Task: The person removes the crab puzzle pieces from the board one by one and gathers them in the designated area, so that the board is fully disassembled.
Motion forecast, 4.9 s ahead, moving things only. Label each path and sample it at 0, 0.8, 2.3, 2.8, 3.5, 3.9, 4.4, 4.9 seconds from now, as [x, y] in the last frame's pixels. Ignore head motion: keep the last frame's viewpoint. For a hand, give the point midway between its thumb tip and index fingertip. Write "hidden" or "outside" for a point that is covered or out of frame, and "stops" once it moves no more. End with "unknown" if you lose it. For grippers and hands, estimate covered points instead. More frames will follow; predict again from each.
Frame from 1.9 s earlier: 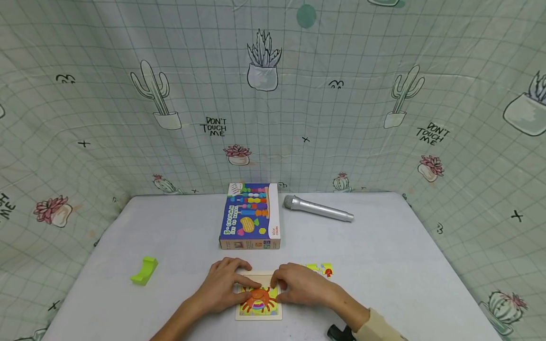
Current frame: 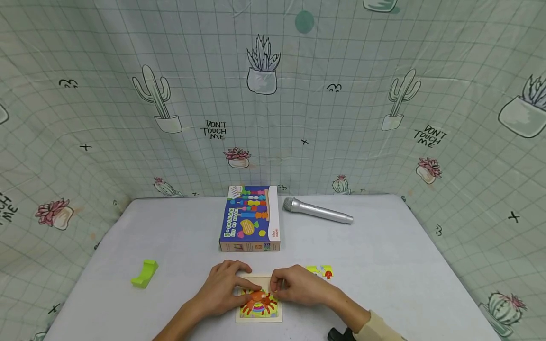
yellow puzzle piece with orange crab legs: [270, 299] [302, 289] [330, 287] stops
right hand: [275, 291] [307, 283] [332, 280] [333, 280] [333, 281] [329, 280] [298, 284] [270, 291]

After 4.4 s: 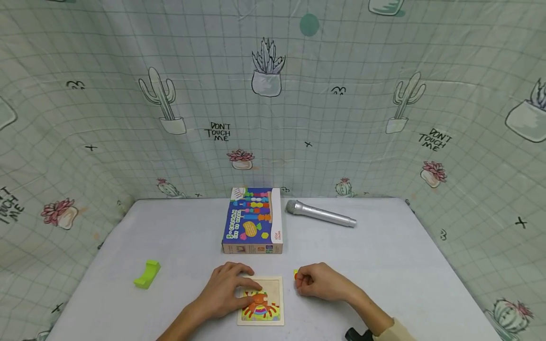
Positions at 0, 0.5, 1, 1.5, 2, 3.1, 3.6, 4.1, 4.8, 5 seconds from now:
right hand: [300, 287] [273, 293] [269, 297] [268, 294] [267, 292] [265, 289] stops

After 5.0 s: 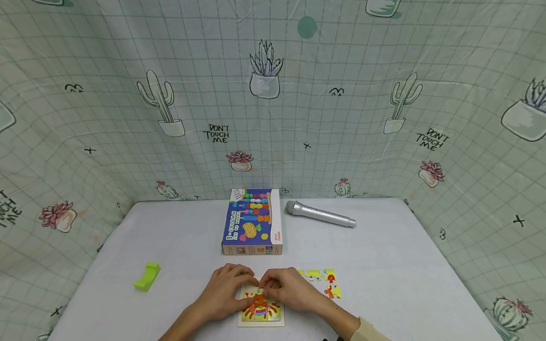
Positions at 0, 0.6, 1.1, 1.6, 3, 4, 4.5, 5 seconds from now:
orange crab body puzzle piece: [260, 298] [267, 294] [290, 290] [314, 295] [318, 296] [319, 298] hidden hidden
right hand: [264, 288] [271, 282] [293, 279] [315, 284] [319, 284] [315, 285] [292, 288] [265, 297]

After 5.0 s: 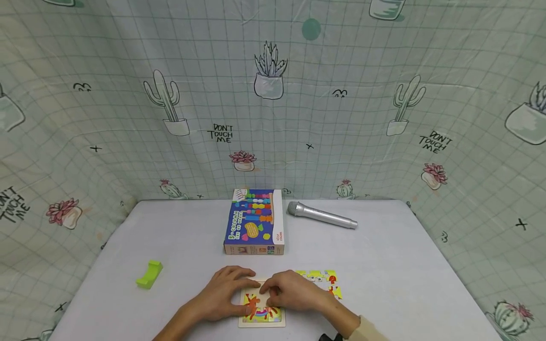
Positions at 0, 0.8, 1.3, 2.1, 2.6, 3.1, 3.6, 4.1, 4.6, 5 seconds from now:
yellow puzzle piece with orange crab legs: [252, 299] [251, 300] [251, 299] [253, 301] [268, 293] [290, 285] [296, 294] [300, 293] stops
right hand: [266, 296] [256, 299] [256, 296] [258, 295] [273, 287] [294, 281] [300, 288] stops

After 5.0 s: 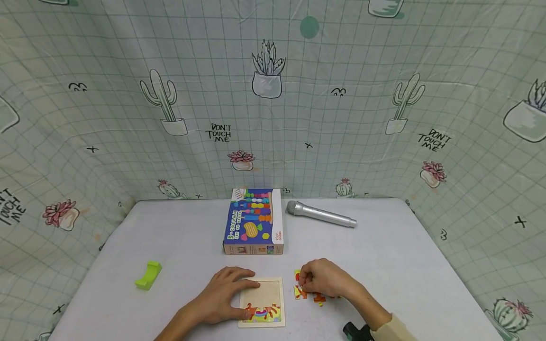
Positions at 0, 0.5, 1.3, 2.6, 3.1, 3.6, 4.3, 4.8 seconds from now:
left hand: [260, 297] [260, 297] [260, 297] [260, 298] [260, 310] stops
right hand: [304, 286] [304, 288] [284, 300] [277, 310] stops

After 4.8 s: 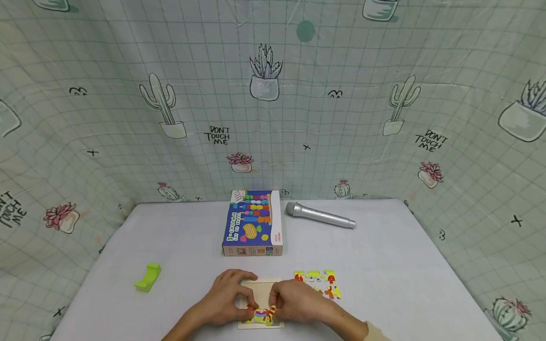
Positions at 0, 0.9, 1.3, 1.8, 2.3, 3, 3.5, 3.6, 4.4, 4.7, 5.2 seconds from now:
corner puzzle piece with red leg tips: [271, 316] [325, 306] [335, 310] [335, 310] [335, 310] [336, 313] hidden hidden hidden hidden hidden
right hand: [276, 310] [325, 296] [336, 301] [335, 301] [334, 299] [296, 297] [270, 307] [268, 308] [267, 313] stops

